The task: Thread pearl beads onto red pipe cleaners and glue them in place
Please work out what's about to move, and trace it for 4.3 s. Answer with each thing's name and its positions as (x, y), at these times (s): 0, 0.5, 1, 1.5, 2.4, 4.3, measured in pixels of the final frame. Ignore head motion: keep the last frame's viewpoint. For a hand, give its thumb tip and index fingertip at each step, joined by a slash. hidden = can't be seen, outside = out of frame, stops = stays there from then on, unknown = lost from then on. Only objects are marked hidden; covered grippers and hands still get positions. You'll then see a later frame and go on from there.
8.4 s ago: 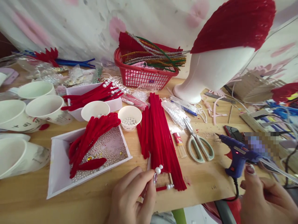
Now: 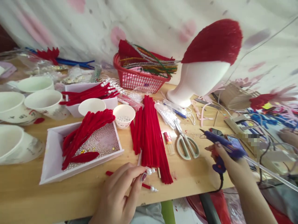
blue hot glue gun: (224, 148) (216, 152) stops
red pipe cleaner with pearls: (145, 174) (139, 171) (143, 170) (166, 180) (164, 160) (145, 165)
red pipe cleaner with pearls: (145, 185) (145, 185) (145, 185) (154, 207) (156, 151) (156, 151)
left hand: (137, 176)/(148, 172) (138, 175)/(143, 171) (147, 178)/(144, 164) (181, 190)/(165, 164) (109, 140)/(115, 140) (137, 140)/(138, 148)
right hand: (213, 143)/(208, 149) (206, 150)/(205, 149) (220, 220)/(215, 222) (170, 194)/(162, 180) (168, 155)/(158, 153) (146, 165)/(140, 166)

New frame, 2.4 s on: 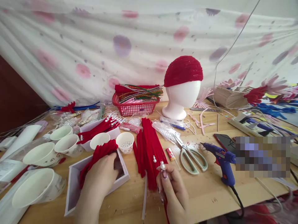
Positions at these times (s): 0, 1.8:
red pipe cleaner with pearls: (163, 177) (143, 183)
left hand: (116, 167)/(122, 166) (133, 161)/(136, 169)
right hand: (164, 171)/(158, 171) (145, 184)/(139, 185)

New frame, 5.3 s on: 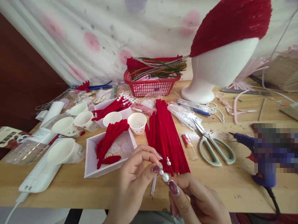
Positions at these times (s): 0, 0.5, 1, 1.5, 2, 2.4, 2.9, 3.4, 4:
red pipe cleaner with pearls: (169, 183) (169, 185) (170, 181) (167, 182) (167, 176) (171, 174) (177, 175) (166, 188) hidden
left hand: (159, 161)/(159, 169) (160, 164)/(159, 172) (162, 167)/(162, 168) (153, 165)/(161, 171) (149, 163)/(159, 166) (146, 167)/(150, 183) (139, 160)/(145, 159) (169, 183)/(175, 180) (173, 187)/(177, 180)

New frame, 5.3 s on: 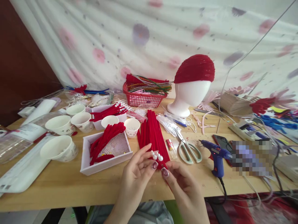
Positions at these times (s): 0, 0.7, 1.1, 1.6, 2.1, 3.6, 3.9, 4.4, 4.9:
red pipe cleaner with pearls: (162, 164) (127, 186) (124, 175) (138, 159) (134, 159) hidden hidden hidden hidden
red pipe cleaner with pearls: (157, 162) (122, 185) (119, 175) (128, 157) (124, 154) hidden hidden hidden hidden
left hand: (156, 161)/(152, 148) (115, 174)/(117, 157) (117, 160)/(116, 148) (134, 153)/(130, 141) (126, 148)/(122, 138) (121, 100)/(119, 98) (114, 106)/(115, 107) (117, 156)/(125, 155) (114, 165)/(122, 166)
right hand: (165, 169)/(162, 168) (127, 195)/(126, 191) (124, 190)/(112, 193) (131, 162)/(126, 179) (125, 157)/(122, 173) (168, 124)/(161, 117) (150, 126)/(148, 129) (148, 133)/(147, 135) (144, 131)/(146, 133)

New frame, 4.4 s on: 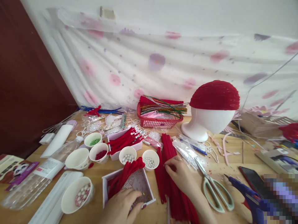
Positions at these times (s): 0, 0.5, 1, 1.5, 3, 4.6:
pair of plain red pipe cleaners: hidden hidden hidden (178, 170) (165, 181) (171, 202)
left hand: (136, 201)/(143, 198) (132, 212)/(140, 211) (131, 211)/(136, 212) (147, 199)/(151, 192) (166, 179)/(162, 179) (131, 152)/(133, 153)
right hand: (165, 165)/(164, 167) (161, 165)/(163, 166) (166, 164)/(168, 162) (175, 170)/(174, 166) (180, 192)/(171, 199) (174, 205)/(161, 203)

